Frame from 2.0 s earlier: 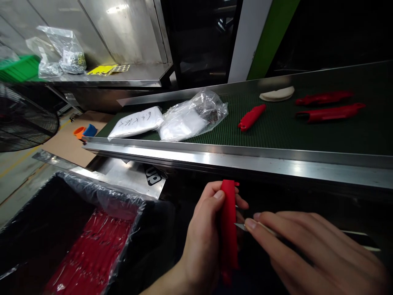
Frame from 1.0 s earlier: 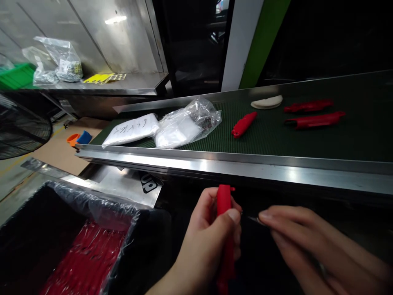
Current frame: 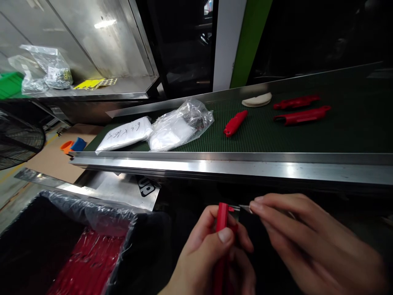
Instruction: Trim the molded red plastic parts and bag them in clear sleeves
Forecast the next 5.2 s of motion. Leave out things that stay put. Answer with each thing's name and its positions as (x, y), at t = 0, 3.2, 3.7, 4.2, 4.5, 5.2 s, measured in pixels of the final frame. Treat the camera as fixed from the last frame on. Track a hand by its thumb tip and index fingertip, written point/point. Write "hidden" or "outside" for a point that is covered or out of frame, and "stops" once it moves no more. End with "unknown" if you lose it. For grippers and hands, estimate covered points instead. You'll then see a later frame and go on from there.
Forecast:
red molded plastic part: (221, 247) (231, 106) (226, 115) stops
red molded plastic part: (302, 116) (302, 116) (305, 110) (326, 130) (285, 177) (223, 262)
cream-handled trimming knife: (273, 212) hidden hidden hidden outside (275, 217)
left hand: (225, 227)/(240, 234) (239, 104)/(231, 103) (305, 116)/(290, 109) (339, 146)/(294, 132) (291, 179)/(271, 171) (215, 218)/(233, 229)

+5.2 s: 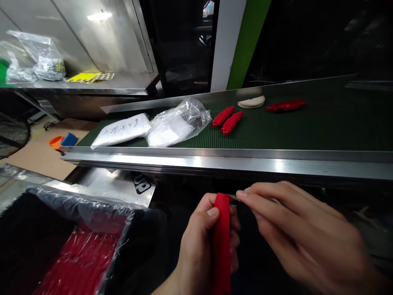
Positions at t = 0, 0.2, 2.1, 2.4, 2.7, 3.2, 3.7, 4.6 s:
red molded plastic part: (222, 243) (221, 244) (210, 216) (207, 211) (214, 239) (219, 239) (218, 246) (220, 250)
cream-handled trimming knife: (267, 202) (267, 203) hidden (254, 253) (273, 203) (272, 206) (272, 212) (276, 213)
left hand: (214, 205)/(231, 214) (214, 207)/(229, 216) (203, 182)/(213, 190) (201, 178)/(212, 187) (236, 213)/(223, 209) (242, 220)/(228, 219) (232, 226)/(235, 222) (227, 226)/(244, 241)

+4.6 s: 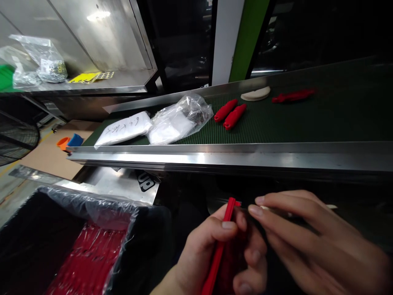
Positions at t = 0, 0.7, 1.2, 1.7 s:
red molded plastic part: (222, 248) (223, 251) (201, 211) (182, 178)
cream-handled trimming knife: (282, 211) (282, 211) (289, 155) (293, 125)
left hand: (230, 224)/(248, 239) (227, 218)/(247, 255) (198, 183)/(210, 180) (186, 150)/(193, 143)
right hand: (274, 226)/(252, 215) (272, 222)/(244, 213) (266, 229)/(249, 210) (301, 125)/(286, 121)

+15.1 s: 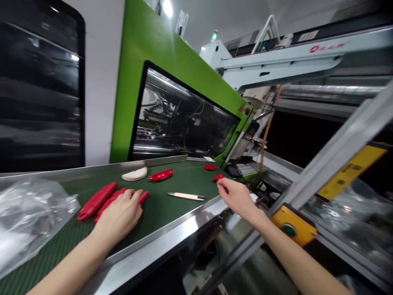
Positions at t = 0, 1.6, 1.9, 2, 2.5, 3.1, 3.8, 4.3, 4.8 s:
red molded plastic part: (136, 202) hidden hidden hidden hidden hidden outside outside outside
right hand: (220, 187)/(218, 188) outside outside outside outside unknown

